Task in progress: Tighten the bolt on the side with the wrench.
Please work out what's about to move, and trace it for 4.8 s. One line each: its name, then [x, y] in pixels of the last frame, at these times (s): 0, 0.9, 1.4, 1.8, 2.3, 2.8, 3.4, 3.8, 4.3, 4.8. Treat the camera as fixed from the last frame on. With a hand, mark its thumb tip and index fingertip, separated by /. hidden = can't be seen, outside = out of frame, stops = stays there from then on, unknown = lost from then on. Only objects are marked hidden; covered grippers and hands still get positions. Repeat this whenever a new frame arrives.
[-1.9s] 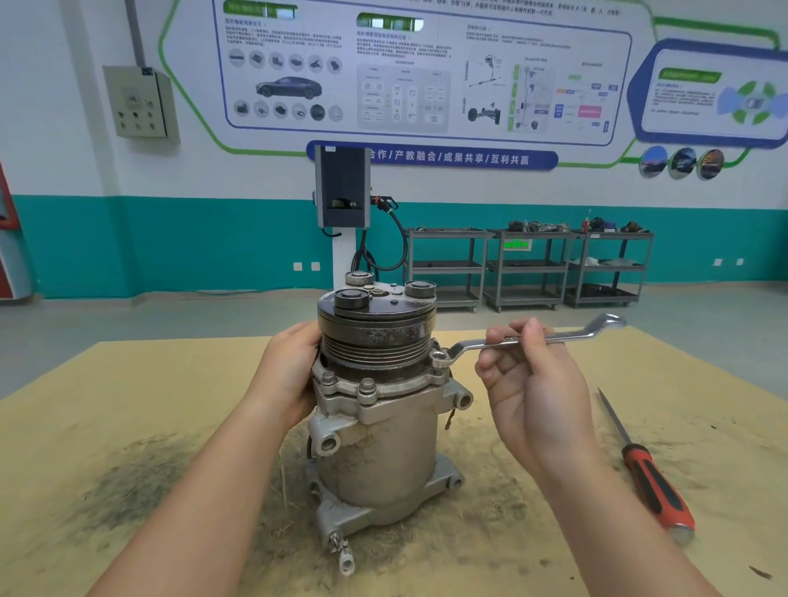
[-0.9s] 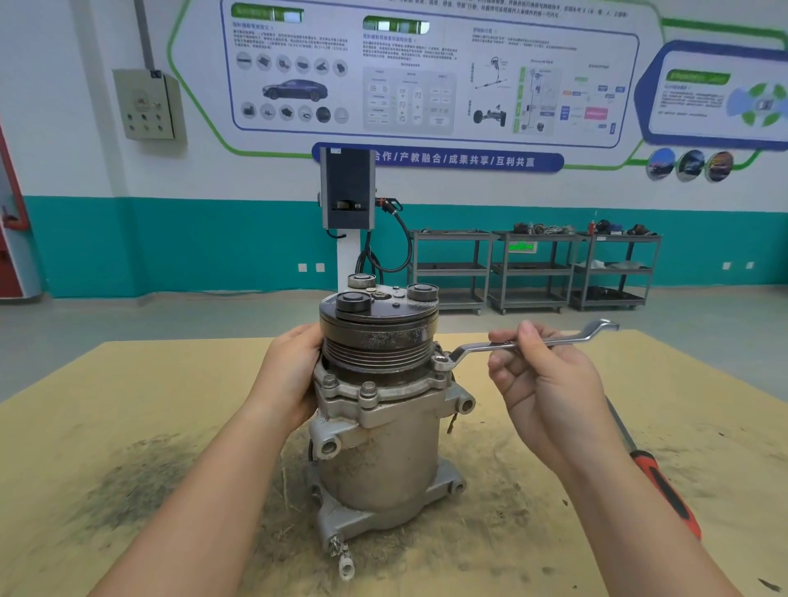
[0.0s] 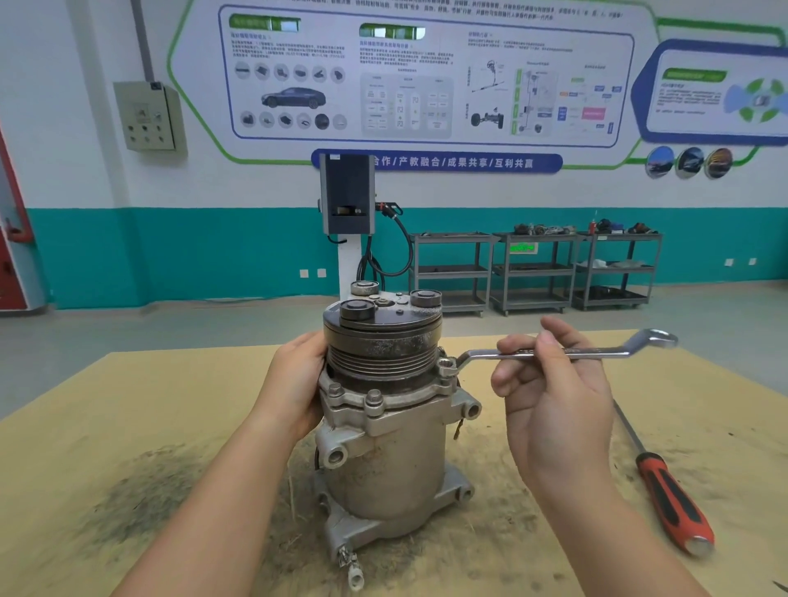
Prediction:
silver offset ring wrench: [557, 353] [557, 395] [542, 348] [504, 427] [546, 360] [542, 418] [539, 354] [580, 388] [575, 358] [575, 391]
right hand: [542, 336]/[543, 321] [514, 355]/[483, 355] [532, 334]/[530, 330] [465, 382]/[438, 386] [539, 338]/[540, 352] [504, 370]/[468, 390] [546, 326]/[538, 348] [572, 344]/[535, 366] [594, 325]/[568, 342] [551, 342]/[533, 351]

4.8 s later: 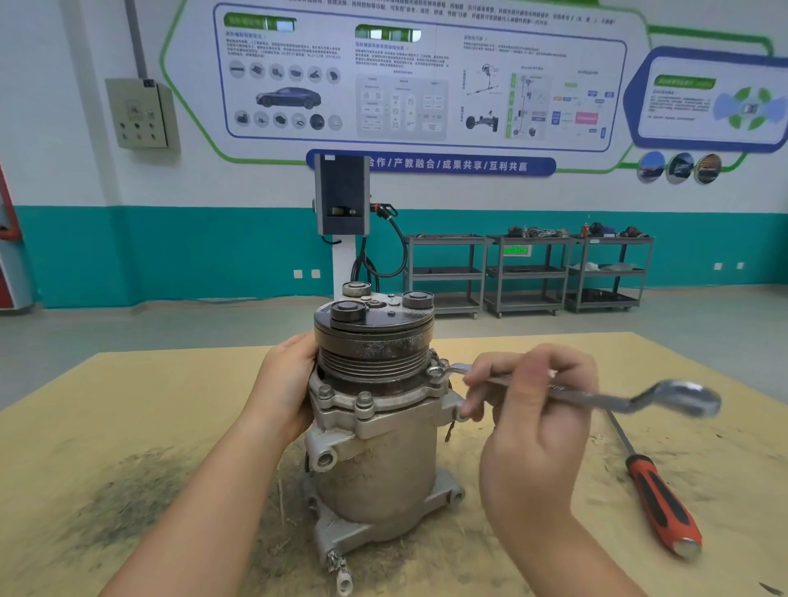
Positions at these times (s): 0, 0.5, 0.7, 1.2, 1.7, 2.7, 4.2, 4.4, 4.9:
silver offset ring wrench: [564, 394] [568, 353] [539, 349] [430, 450] [535, 353] [526, 353] [503, 418] [574, 354] [559, 363]
right hand: [540, 345]/[523, 353] [561, 321]/[545, 332] [533, 324]/[519, 334] [392, 421]/[411, 399] [536, 327]/[516, 349] [528, 328]/[509, 340] [441, 377]/[427, 383] [551, 318]/[518, 341] [540, 328]/[502, 343]

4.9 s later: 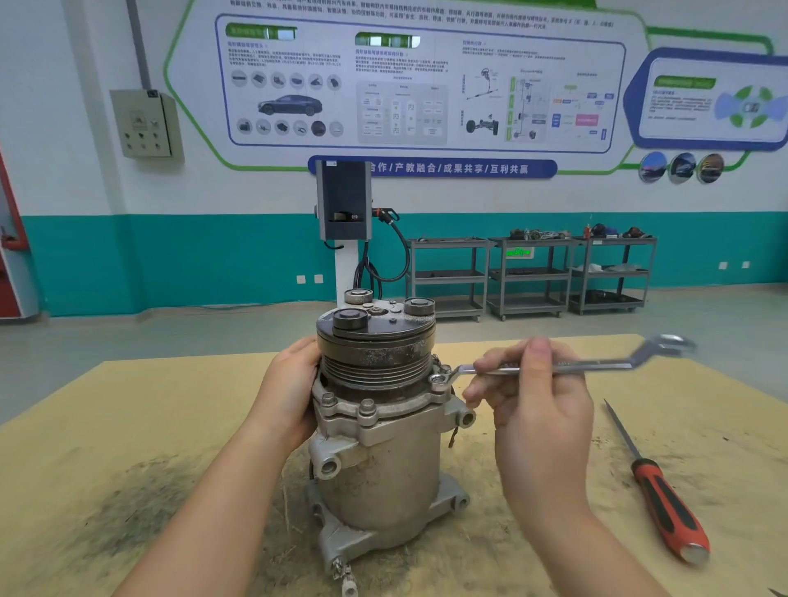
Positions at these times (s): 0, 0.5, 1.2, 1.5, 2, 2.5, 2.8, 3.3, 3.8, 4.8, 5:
silver offset ring wrench: [560, 368] [574, 360] [542, 376] [392, 490] [510, 367] [507, 366] [543, 402] [554, 377] [522, 364] [525, 362] [482, 351]
left hand: [336, 341]/[353, 344] [335, 340]/[353, 341] [290, 351]/[315, 353] [310, 372]/[322, 369] [303, 374]/[317, 359] [302, 370]/[331, 364] [302, 370]/[331, 364] [301, 369]/[329, 369] [282, 389]/[286, 382] [306, 374]/[325, 349] [307, 373]/[324, 352]
right hand: [540, 333]/[503, 348] [550, 326]/[552, 319] [537, 352]/[531, 346] [352, 462]/[370, 444] [516, 350]/[509, 354] [515, 343]/[497, 354] [527, 366]/[500, 376] [544, 347]/[524, 354] [528, 346]/[518, 353] [532, 340]/[517, 341] [481, 333]/[476, 327]

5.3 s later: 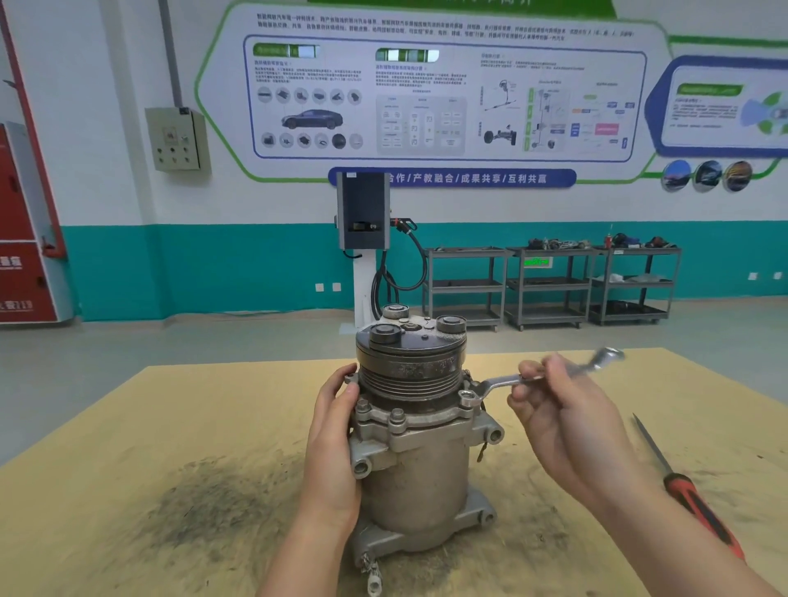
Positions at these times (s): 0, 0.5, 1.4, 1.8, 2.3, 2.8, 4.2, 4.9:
silver offset ring wrench: [539, 375] [417, 452] [506, 351] [480, 345] [484, 354] [551, 384] [568, 380] [523, 382]
right hand: [547, 353]/[539, 363] [411, 427]/[406, 424] [501, 336]/[501, 332] [467, 324]/[459, 316] [474, 334]/[482, 339] [559, 362]/[547, 372] [560, 371]/[566, 352] [514, 374]/[526, 375]

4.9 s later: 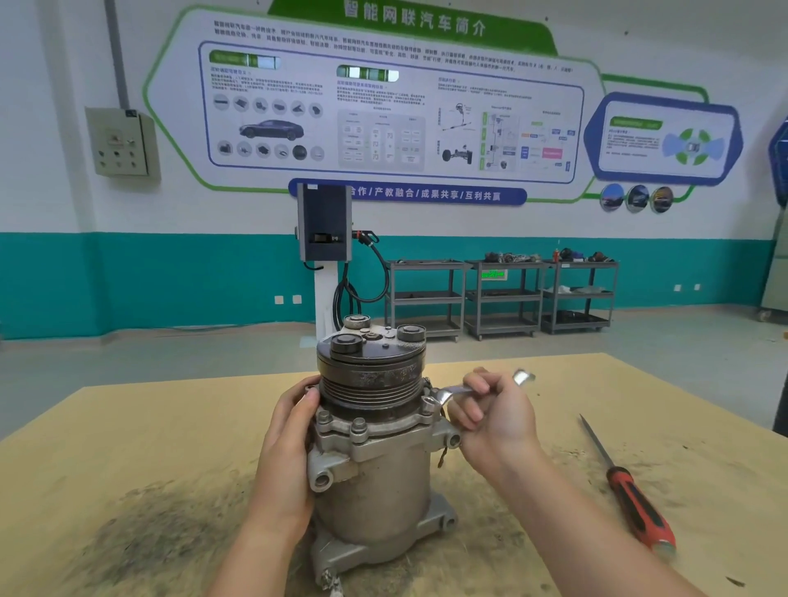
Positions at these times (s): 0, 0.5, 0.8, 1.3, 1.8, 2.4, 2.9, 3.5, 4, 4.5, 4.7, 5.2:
silver offset ring wrench: [480, 388] [490, 365] [540, 428] [478, 422] [475, 361] [434, 480] [518, 356] [536, 392] [418, 438] [509, 375] [503, 378] [538, 432]
right hand: [471, 381]/[483, 381] [485, 356]/[487, 351] [530, 398]/[525, 401] [431, 393]/[420, 395] [473, 342]/[467, 348] [402, 436]/[391, 438] [523, 340]/[504, 333] [530, 371]/[501, 368] [391, 413]/[380, 391] [500, 360]/[504, 350] [507, 356]/[492, 363] [481, 393]/[498, 369]

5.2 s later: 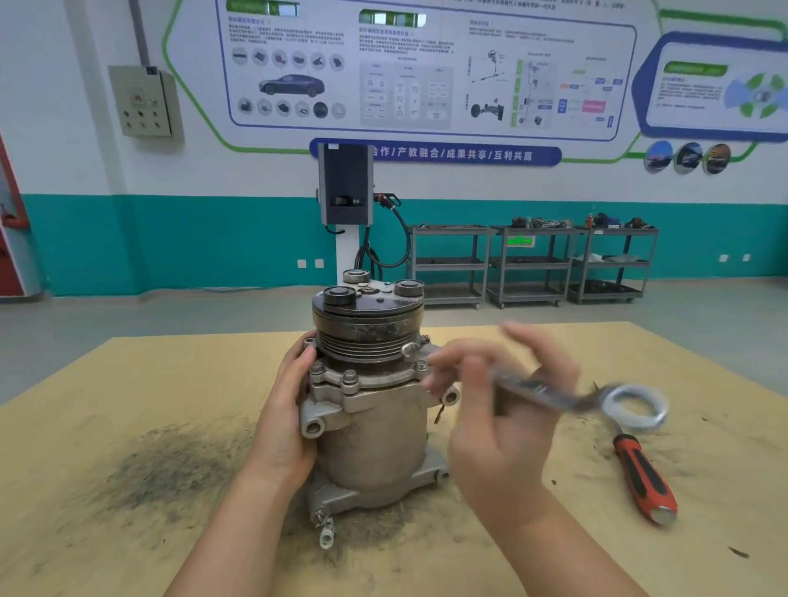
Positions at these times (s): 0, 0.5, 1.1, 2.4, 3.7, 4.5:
silver offset ring wrench: [523, 386] [500, 340] [455, 414] [520, 339] [425, 425] [531, 336]
left hand: [316, 349]/[334, 330] [312, 349]/[331, 327] [315, 349]/[332, 332] [323, 330]/[361, 336] [324, 341]/[347, 333] [304, 340]/[332, 333]
right hand: [467, 346]/[486, 321] [499, 326]/[504, 323] [417, 375]/[404, 369] [511, 331]/[513, 312] [395, 390]/[411, 376] [524, 309]/[516, 321]

